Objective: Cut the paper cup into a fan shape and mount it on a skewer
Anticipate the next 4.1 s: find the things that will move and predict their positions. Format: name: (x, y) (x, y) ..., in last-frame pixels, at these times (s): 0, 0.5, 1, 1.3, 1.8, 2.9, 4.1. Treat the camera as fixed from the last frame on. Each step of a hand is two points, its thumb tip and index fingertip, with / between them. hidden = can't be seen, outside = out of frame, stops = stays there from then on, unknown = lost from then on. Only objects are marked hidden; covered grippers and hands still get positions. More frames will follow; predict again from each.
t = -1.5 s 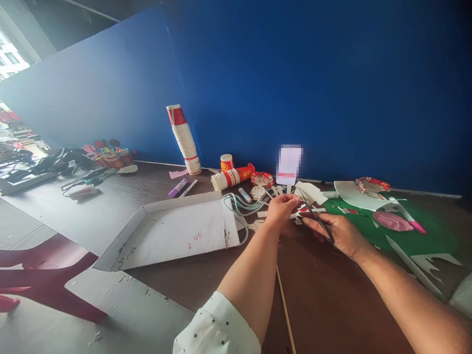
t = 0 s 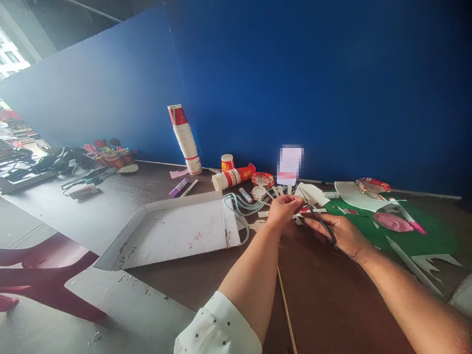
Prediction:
left hand: (308, 197)/(302, 201) (306, 197)/(302, 203) (305, 197)/(301, 202) (307, 196)/(301, 201) (304, 197)/(303, 202) (308, 197)/(301, 203) (314, 205)/(311, 206)
right hand: (305, 220)/(300, 217) (306, 219)/(301, 218) (305, 219)/(302, 217) (304, 218)/(302, 220) (305, 217)/(301, 217) (309, 214)/(307, 221) (309, 213)/(320, 231)

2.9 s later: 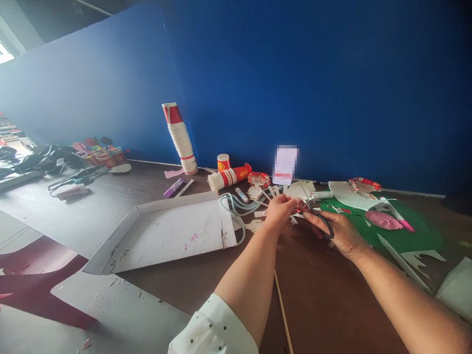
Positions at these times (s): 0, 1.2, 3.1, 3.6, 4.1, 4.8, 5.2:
black-handled scissors: (314, 211) (315, 210) (343, 203) (338, 204) (340, 203) (336, 203) (342, 205)
paper cup cut into fan strips: (294, 195) (292, 198) (300, 200) (298, 201) (305, 204) (307, 197) (306, 200)
left hand: (303, 197)/(296, 203) (309, 205)/(306, 205) (314, 210)/(309, 209) (314, 211)/(306, 209) (316, 217)/(308, 217) (322, 206)/(312, 210) (318, 207)/(308, 210)
right hand: (304, 213)/(302, 221) (304, 212)/(315, 230) (326, 201)/(323, 195) (323, 208)/(320, 198) (324, 207)/(321, 195) (317, 206)/(319, 199) (325, 204)/(324, 198)

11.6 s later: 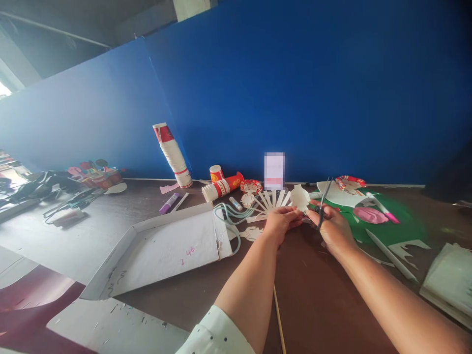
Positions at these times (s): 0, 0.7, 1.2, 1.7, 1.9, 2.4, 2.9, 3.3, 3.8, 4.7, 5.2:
black-handled scissors: (322, 206) (298, 214) stops
paper cup cut into fan strips: (289, 201) (278, 194) stops
left hand: (303, 209)/(299, 210) (287, 197)/(286, 200) (289, 201)/(289, 203) (290, 200)/(290, 202) (289, 200)/(290, 202) (288, 200)/(289, 202) (287, 200)/(287, 204) (288, 199)/(285, 207) stops
right hand: (304, 207)/(307, 201) (288, 222)/(289, 228) (290, 223)/(286, 219) stops

